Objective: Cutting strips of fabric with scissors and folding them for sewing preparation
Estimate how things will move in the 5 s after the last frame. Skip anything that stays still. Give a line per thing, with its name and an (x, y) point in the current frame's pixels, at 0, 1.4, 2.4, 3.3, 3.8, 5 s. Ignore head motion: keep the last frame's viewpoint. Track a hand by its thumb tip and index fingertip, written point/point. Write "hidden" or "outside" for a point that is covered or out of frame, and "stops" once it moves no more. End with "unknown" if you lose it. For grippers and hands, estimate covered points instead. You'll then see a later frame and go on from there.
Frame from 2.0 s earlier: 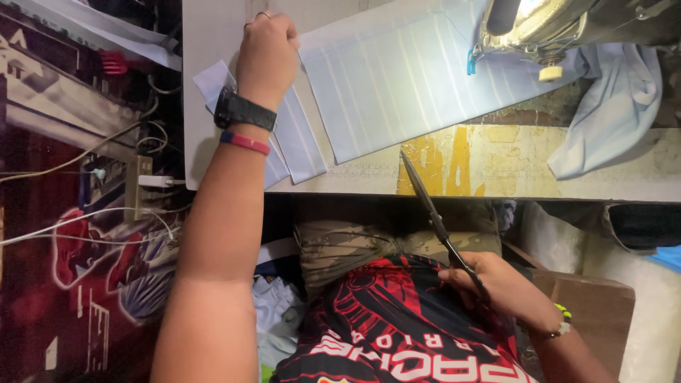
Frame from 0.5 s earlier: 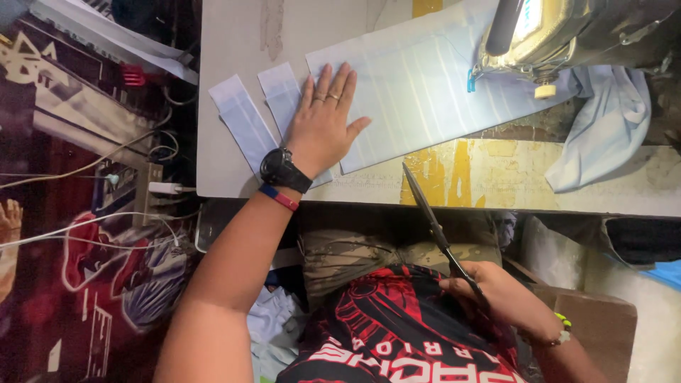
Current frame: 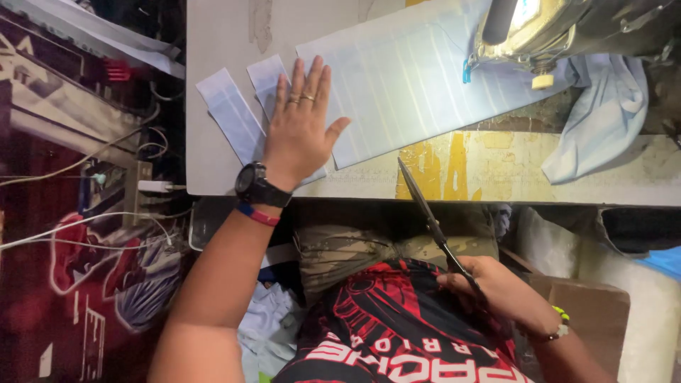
large black tailor scissors: (435, 230) (441, 226) (413, 215) (392, 202) (391, 201) (375, 160)
left hand: (349, 119)/(326, 67) (347, 138)/(321, 84) (351, 141)/(323, 83) (356, 150)/(323, 84) stops
right hand: (438, 280)/(447, 293) (445, 281)/(466, 294) (421, 266)/(429, 281) (397, 253)/(402, 261) (398, 252)/(410, 263) (378, 210)/(391, 225)

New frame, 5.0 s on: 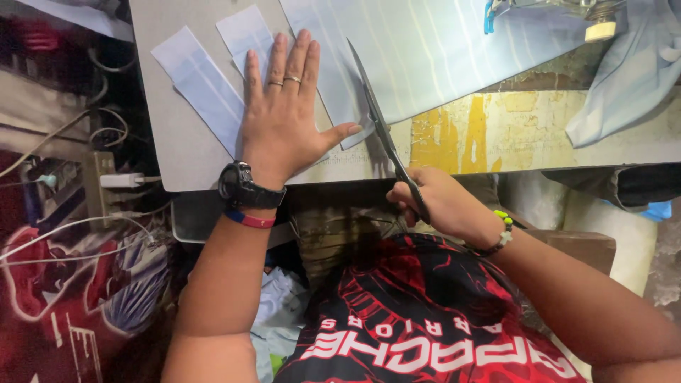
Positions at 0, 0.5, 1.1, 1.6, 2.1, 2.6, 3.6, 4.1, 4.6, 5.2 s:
large black tailor scissors: (385, 136) (381, 125) (376, 109) (370, 93) (362, 80) (355, 58) (579, 216) (578, 197) (610, 167) (641, 108)
large light blue striped fabric: (431, 53) (431, 53) (431, 53) (431, 53) (431, 53) (431, 53) (431, 53) (455, 16) outside outside
left hand: (362, 128)/(313, 42) (361, 127)/(313, 42) (362, 127)/(314, 40) (360, 126)/(313, 41) (357, 126)/(313, 41) (359, 126)/(312, 40) (359, 120)/(300, 36) outside outside outside
right hand: (391, 193)/(408, 210) (388, 181)/(406, 195) (381, 162)/(404, 181) (374, 148)/(397, 169) (369, 138)/(387, 153) (366, 127)/(387, 137) (570, 263)/(592, 292) (566, 244)/(591, 262) (606, 212)/(645, 229) (611, 144)/(629, 171)

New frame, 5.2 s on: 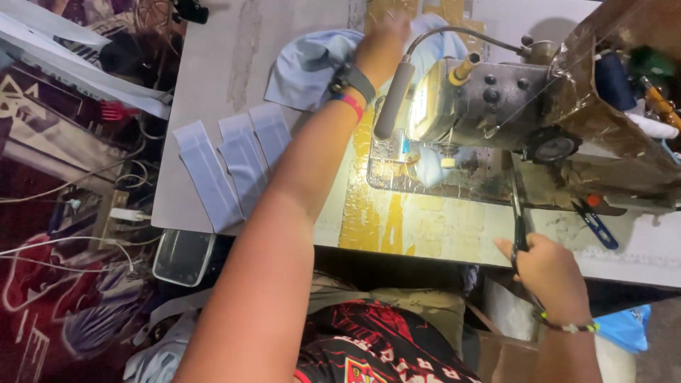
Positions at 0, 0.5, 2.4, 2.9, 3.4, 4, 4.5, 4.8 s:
large black tailor scissors: (519, 218) (515, 189) (511, 202) stops
large light blue striped fabric: (346, 62) (2, 69) hidden outside hidden hidden hidden hidden
blue thread snips: (595, 223) (595, 223) (595, 223) (595, 223) (595, 223) (586, 219) (601, 260) (374, 190)
left hand: (399, 35)/(405, 37) (371, 40)/(374, 53) (380, 301)/(383, 292) (379, 300)/(385, 290) (379, 182)/(376, 177) (354, 108)/(362, 75) (324, 90)/(330, 70) (333, 91)/(330, 94)
right hand: (500, 243)/(517, 269) (506, 237)/(518, 218) unknown

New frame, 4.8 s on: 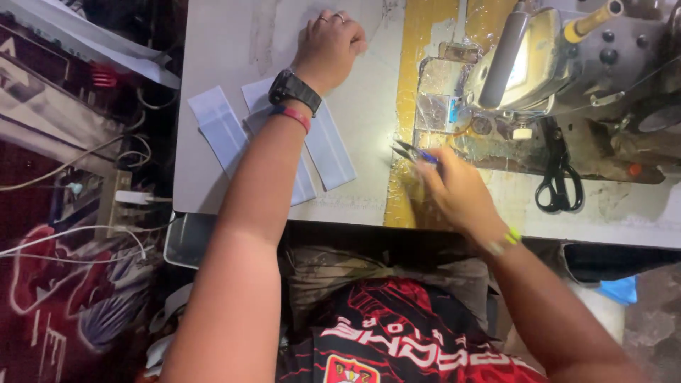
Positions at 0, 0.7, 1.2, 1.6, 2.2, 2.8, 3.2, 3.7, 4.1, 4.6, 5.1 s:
blue thread snips: (418, 154) (437, 143) (610, 191) (602, 183) stops
light blue fabric strip: (329, 144) (329, 144) (329, 144) (326, 134) (425, 173) (398, 181) (406, 186) (409, 189) (421, 199) (423, 188) (390, 175)
left hand: (364, 45)/(359, 47) (348, 13)/(343, 9) (285, 96)/(295, 95) (369, 116)/(317, 90) (400, 181)/(392, 146) (433, 184)/(427, 177) (432, 192)/(431, 185) (431, 189)/(421, 185) (407, 195)/(398, 182) (341, 184)/(340, 181) (307, 170)/(305, 168)
right hand: (425, 163)/(433, 164) (435, 156)/(450, 162) (600, 191)/(609, 174) (572, 193)/(577, 186) (442, 163)/(450, 162) (439, 199)/(448, 176) (439, 205)/(442, 188) (445, 192)/(444, 188) (457, 187)/(452, 186) (484, 182)/(481, 174) (442, 174)/(454, 158)

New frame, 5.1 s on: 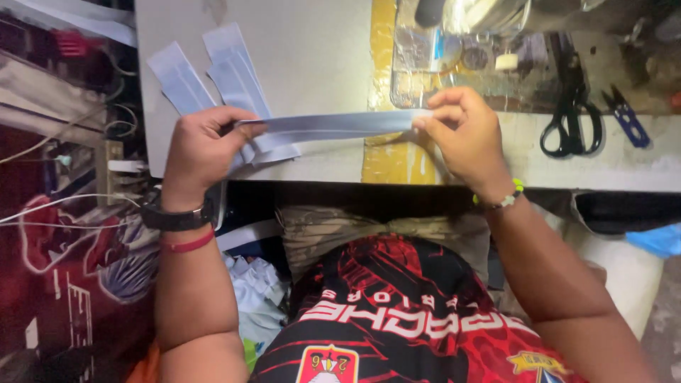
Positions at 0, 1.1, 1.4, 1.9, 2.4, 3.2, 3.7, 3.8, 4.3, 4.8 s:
large black tailor scissors: (570, 96) (570, 96) (570, 103) (475, 199) (386, 188) (374, 173) (375, 165) (388, 170) (546, 137) (571, 90)
light blue fabric strip: (335, 126) (289, 123) (283, 126) (275, 133) (272, 131) (272, 128) (272, 129) (272, 128) (281, 127) (310, 19)
left hand: (263, 127)/(261, 125) (333, 103)/(330, 104) (341, 106)/(335, 104) (339, 116)/(337, 97) (341, 116)/(339, 92) (340, 115)/(338, 91) (340, 113)/(339, 92) (341, 113)/(340, 92) (366, 155)/(363, 139) outside
right hand: (420, 122)/(433, 102) (434, 98)/(440, 95) (560, 150)/(583, 132) (460, 238)/(473, 255) (389, 231)/(402, 244) (373, 217)/(383, 224) (374, 215)/(388, 228) (382, 221)/(399, 235) (517, 173)/(532, 202) (545, 139)/(562, 117)

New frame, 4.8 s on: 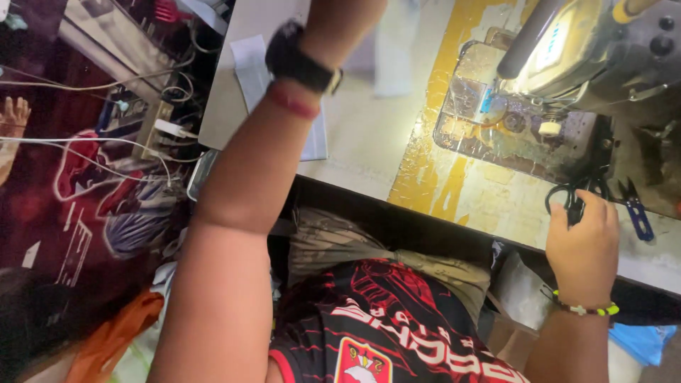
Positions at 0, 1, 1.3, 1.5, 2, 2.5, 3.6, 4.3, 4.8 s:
light blue fabric strip: (394, 48) (446, 61) stops
light blue fabric strip: (314, 138) (376, 142) (369, 141) (369, 141) (357, 137) (333, 126) (333, 127) (335, 127) (327, 125)
left hand: (369, 0)/outside (373, 139)/(365, 139) (363, 135)/(354, 132) (355, 135)/(349, 134) (393, 138)/(394, 130) (388, 143)/(386, 141) (382, 137)/(381, 126) (380, 133)/(383, 117) (380, 129)/(387, 121)
right hand: (560, 208)/(579, 192) (418, 133)/(427, 138) (417, 142)/(428, 146) (423, 148)/(436, 150) (426, 153)/(428, 155) (412, 160)/(412, 155) (411, 126)/(421, 119) (414, 123)/(420, 110) (552, 180)/(567, 178)

